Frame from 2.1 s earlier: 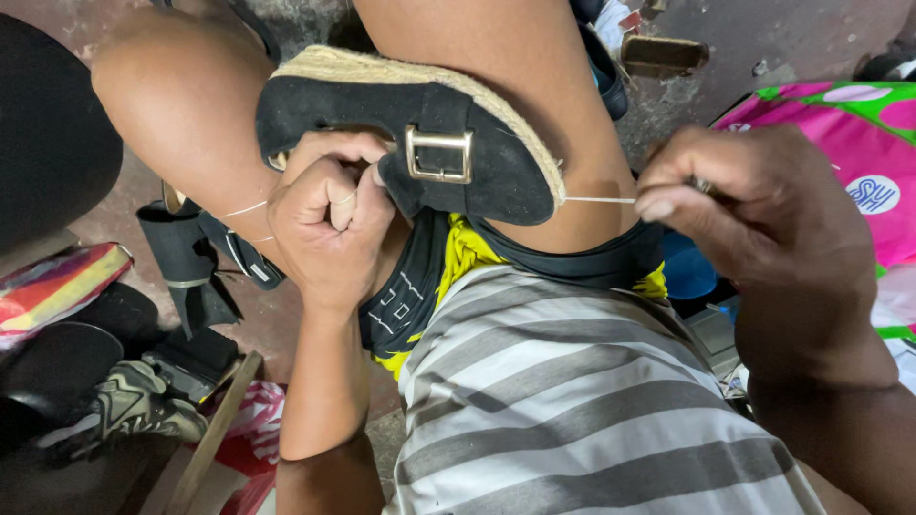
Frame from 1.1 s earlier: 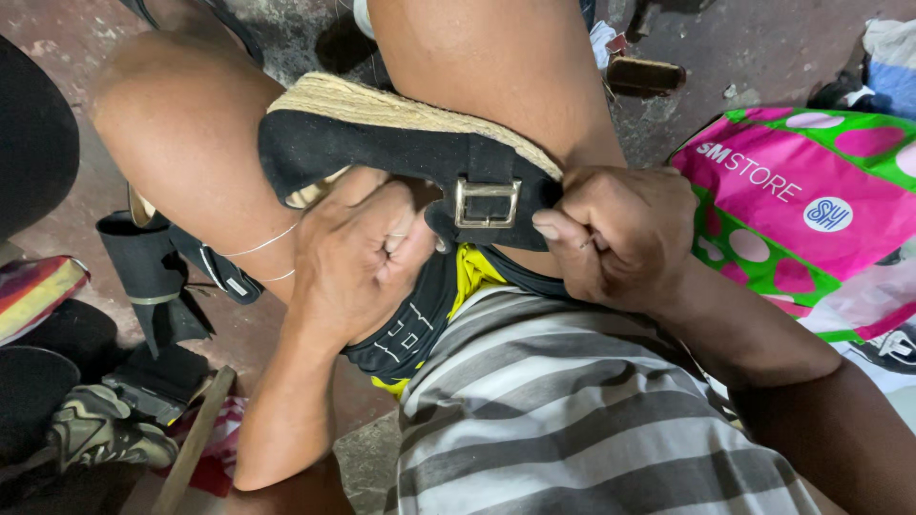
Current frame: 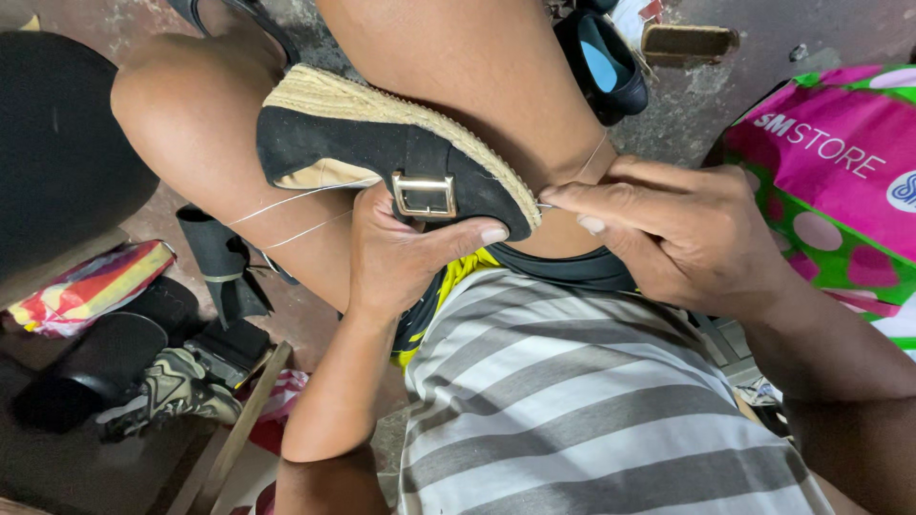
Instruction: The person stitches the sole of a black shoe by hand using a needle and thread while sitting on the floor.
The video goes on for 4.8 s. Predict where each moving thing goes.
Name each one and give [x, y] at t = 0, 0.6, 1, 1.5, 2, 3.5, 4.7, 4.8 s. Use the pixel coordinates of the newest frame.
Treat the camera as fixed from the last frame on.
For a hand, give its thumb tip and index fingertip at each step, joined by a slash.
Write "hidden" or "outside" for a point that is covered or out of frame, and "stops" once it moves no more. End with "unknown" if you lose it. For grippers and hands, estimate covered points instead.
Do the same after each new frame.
black wedge shoe with buckle: [396, 147] [390, 157] [388, 157] [385, 154] [386, 158] [370, 148] [372, 167] [373, 165]
stitching awl with yellowish handle: [558, 205] [549, 209] [552, 218] [546, 212] [551, 202] [604, 157] [597, 174] [597, 181]
left hand: [502, 230]/[486, 203] [512, 239]/[486, 207] [516, 240]/[493, 211] [513, 232]/[485, 208] [461, 233]/[451, 214] [165, 330]/[157, 325] [362, 196]/[366, 166] [366, 198]/[371, 166]
right hand: [601, 210]/[562, 189] [599, 223]/[557, 194] [590, 229]/[560, 214] [554, 220]/[565, 214] [571, 212]/[565, 203] [565, 175]/[547, 163] [565, 202]/[543, 185] [564, 207]/[542, 190]

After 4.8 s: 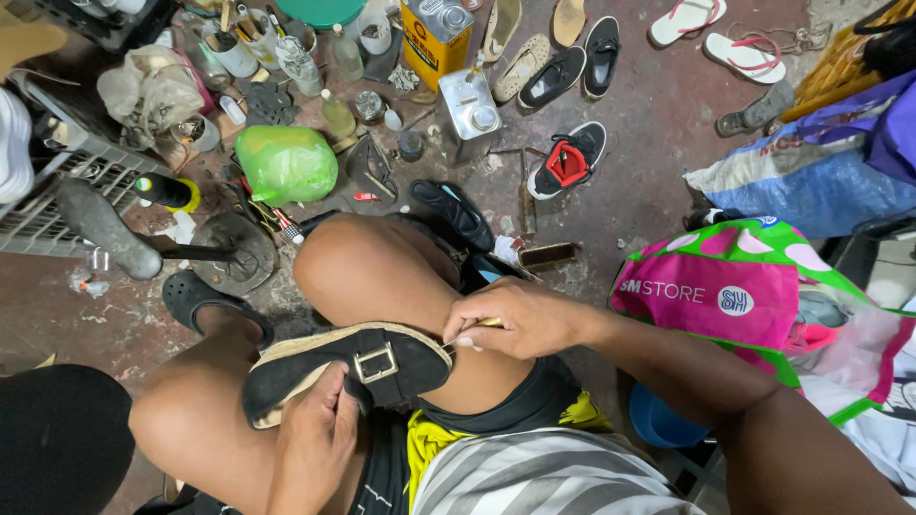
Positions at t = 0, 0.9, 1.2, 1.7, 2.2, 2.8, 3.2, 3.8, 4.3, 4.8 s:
black wedge shoe with buckle: [346, 363] [351, 355] [346, 360] [342, 364] [342, 354] [331, 369] [327, 361] [330, 367] [333, 361] [323, 359]
stitching awl with yellowish handle: [477, 325] [437, 346] [428, 356] [430, 354] [432, 352] hidden hidden hidden [443, 338] [418, 356]
white stitching thread: hidden hidden hidden hidden [307, 481] [480, 333] [475, 333] hidden hidden hidden
left hand: [344, 387]/[345, 366] [368, 380]/[369, 398] [373, 386]/[361, 410] [357, 398]/[350, 410] [363, 384]/[365, 392] [353, 402]/[344, 421] [353, 398]/[340, 422] [351, 400]/[343, 412] [355, 389]/[345, 398] [344, 381]/[350, 375]
right hand: [464, 344]/[450, 339] [443, 352]/[434, 348] [434, 364]/[429, 355] [444, 378]/[427, 367] [444, 362]/[434, 353] [431, 368]/[425, 362] [417, 373]/[417, 363] [449, 362]/[431, 338] [423, 365]/[452, 328] [462, 363]/[419, 348]

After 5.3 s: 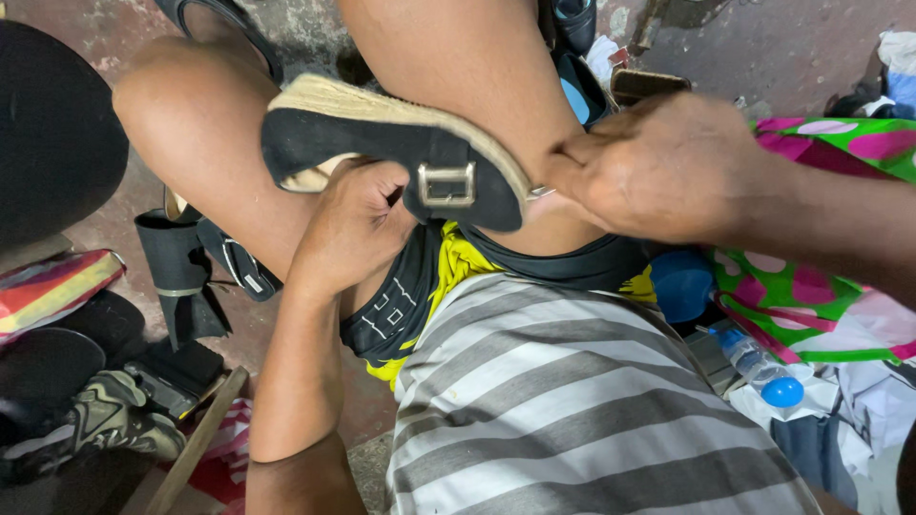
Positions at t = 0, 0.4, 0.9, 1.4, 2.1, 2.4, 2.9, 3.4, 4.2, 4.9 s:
black wedge shoe with buckle: [398, 147] [401, 150] [357, 143] [362, 126] [382, 133] [386, 150] [386, 148] [380, 147] [389, 151] [387, 150]
stitching awl with yellowish handle: [547, 189] [575, 178] [558, 196] hidden hidden hidden [645, 177] [575, 239] [564, 241] [567, 238]
white stitching thread: [534, 195] [550, 185] [539, 197] [564, 178] [562, 145] [561, 130] [536, 197] [525, 206] stops
left hand: [428, 187]/[429, 187] [398, 196]/[404, 176] [528, 225]/[522, 201] [536, 212]/[539, 121] [583, 245]/[550, 138] [567, 252]/[525, 118] [563, 263]/[511, 139] [536, 258]/[486, 155] [533, 259]/[489, 161] [525, 259]/[483, 159]
right hand: [551, 212]/[574, 164] [594, 182]/[625, 166] [559, 206]/[572, 187] [501, 226]/[501, 184] [530, 204]/[516, 180] [669, 104]/[667, 73] [684, 131]/[640, 136] [566, 228]/[573, 209] [545, 234]/[556, 207] [544, 229]/[558, 208]

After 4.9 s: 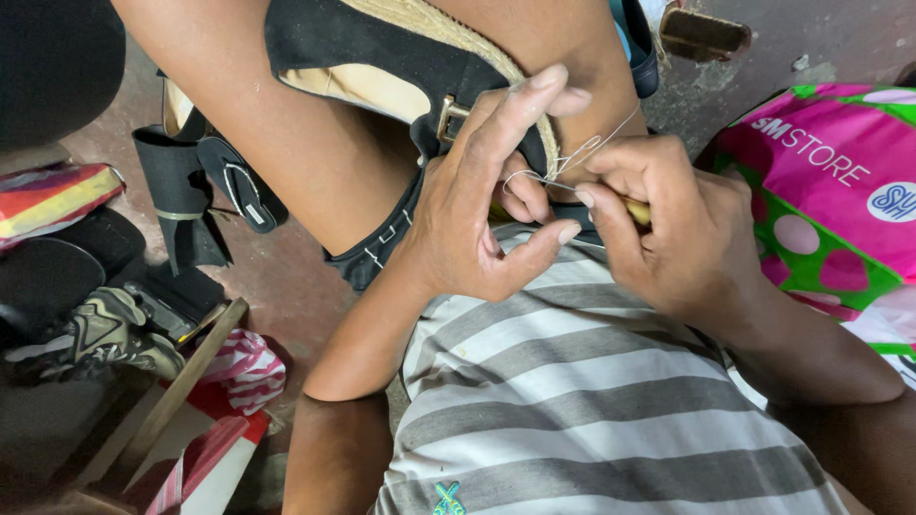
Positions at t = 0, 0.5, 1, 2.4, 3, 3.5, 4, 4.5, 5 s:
black wedge shoe with buckle: [411, 69] [403, 63] [425, 63] [451, 64] [433, 66] [441, 66] [451, 86] [450, 75] [449, 64]
stitching awl with yellowish handle: [613, 200] [609, 167] [610, 169] [663, 118] [697, 161] [642, 129] [640, 144] [638, 158] [791, 52]
white stitching thread: [570, 157] [555, 166] [580, 157] [631, 98] [606, 138] [615, 141] [569, 134] [267, 153] [303, 114]
left hand: [560, 221]/[530, 86] [559, 221]/[516, 85] [417, 122]/[433, 91] [448, 115]/[431, 100] [432, 115]/[421, 109] [418, 141]/[421, 117] [469, 162]/[467, 127] [460, 140]/[427, 150] [551, 159]/[532, 133]
right hand: [585, 188]/[608, 163] [582, 175]/[596, 150] [527, 194]/[563, 112] [583, 156]/[605, 87] [636, 234]/[649, 72] [544, 193]/[594, 78] [674, 195]/[667, 198] [600, 128]/[615, 144] outside/[764, 31]

